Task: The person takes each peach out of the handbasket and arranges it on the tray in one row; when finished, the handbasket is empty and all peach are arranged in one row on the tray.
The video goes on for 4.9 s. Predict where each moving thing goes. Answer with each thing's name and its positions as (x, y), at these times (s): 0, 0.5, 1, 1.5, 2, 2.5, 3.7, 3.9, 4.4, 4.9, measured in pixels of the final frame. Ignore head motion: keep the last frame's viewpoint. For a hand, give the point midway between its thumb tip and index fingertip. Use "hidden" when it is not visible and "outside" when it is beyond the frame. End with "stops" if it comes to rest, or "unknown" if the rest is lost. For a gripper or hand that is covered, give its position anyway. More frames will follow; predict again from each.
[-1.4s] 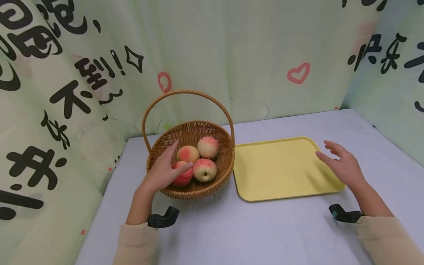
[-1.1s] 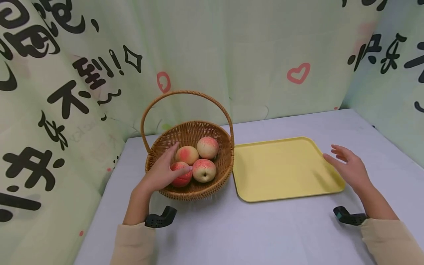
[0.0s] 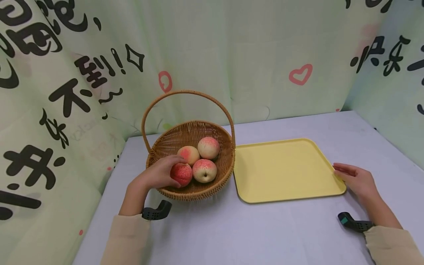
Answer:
red peach: (182, 174) (182, 175) (182, 175) (182, 176) (183, 176) (185, 169) (246, 158) (262, 157) (278, 159) (272, 159)
left hand: (190, 174) (190, 174) (190, 175) (192, 176) (191, 176) (192, 169) (252, 157) (267, 158) (284, 158) (277, 155)

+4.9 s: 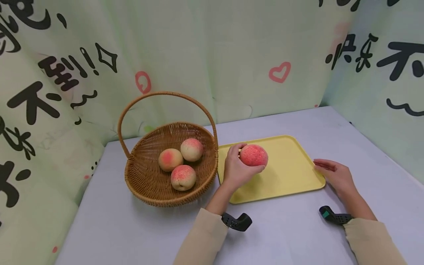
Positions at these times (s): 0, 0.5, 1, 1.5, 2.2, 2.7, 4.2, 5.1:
red peach: (254, 158) (238, 152) stops
left hand: (259, 154) (244, 149) (243, 148) (242, 148) (244, 148) (241, 148) (229, 143) (196, 120)

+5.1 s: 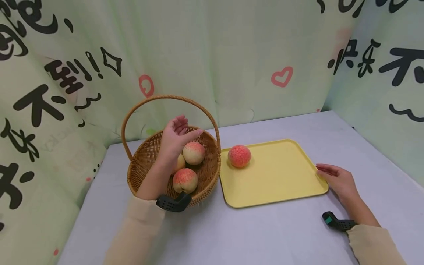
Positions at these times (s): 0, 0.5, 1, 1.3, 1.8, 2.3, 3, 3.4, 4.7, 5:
pale pink-topped peach: (194, 153) (194, 153) (194, 153) (194, 153) (194, 153) (194, 153) (194, 153) (194, 153) (199, 144) (205, 148)
left hand: (199, 123) (198, 131) (202, 142) (203, 144) (202, 149) (201, 152) (202, 152) (203, 152) (207, 145) (212, 148)

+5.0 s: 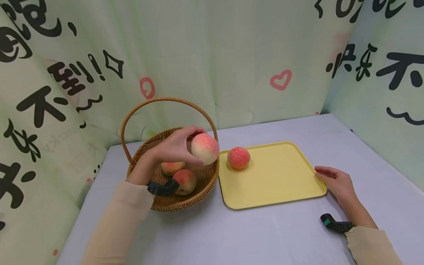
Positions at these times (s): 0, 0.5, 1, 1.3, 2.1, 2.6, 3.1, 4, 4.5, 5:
pale pink-topped peach: (205, 149) (231, 148) (261, 146) (264, 142) (270, 145) (272, 149) (277, 152) (275, 152) stops
left hand: (212, 149) (237, 149) (268, 147) (271, 143) (276, 143) (278, 147) (280, 150) (277, 152) (275, 152) (271, 146)

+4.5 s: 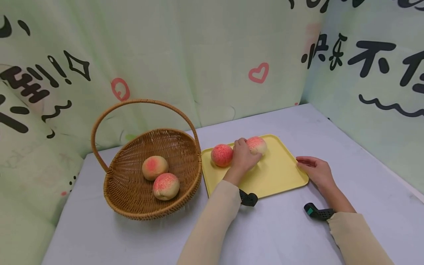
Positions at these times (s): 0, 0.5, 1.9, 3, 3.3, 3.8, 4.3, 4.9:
left hand: (257, 146) (252, 141) (219, 136) (171, 140) (169, 146) (167, 159) (166, 162) (167, 164)

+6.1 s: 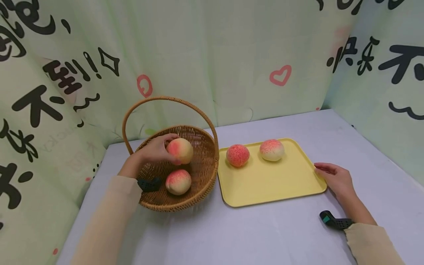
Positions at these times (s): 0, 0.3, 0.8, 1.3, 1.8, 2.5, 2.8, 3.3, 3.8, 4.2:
yellow peach with red spot: (180, 152) (179, 152) (183, 153) (196, 158) (218, 164) (251, 173) (253, 172) (252, 176) stops
left hand: (187, 149) (187, 149) (190, 150) (203, 155) (224, 162) (257, 174) (260, 170) (257, 172) (255, 174) (254, 174)

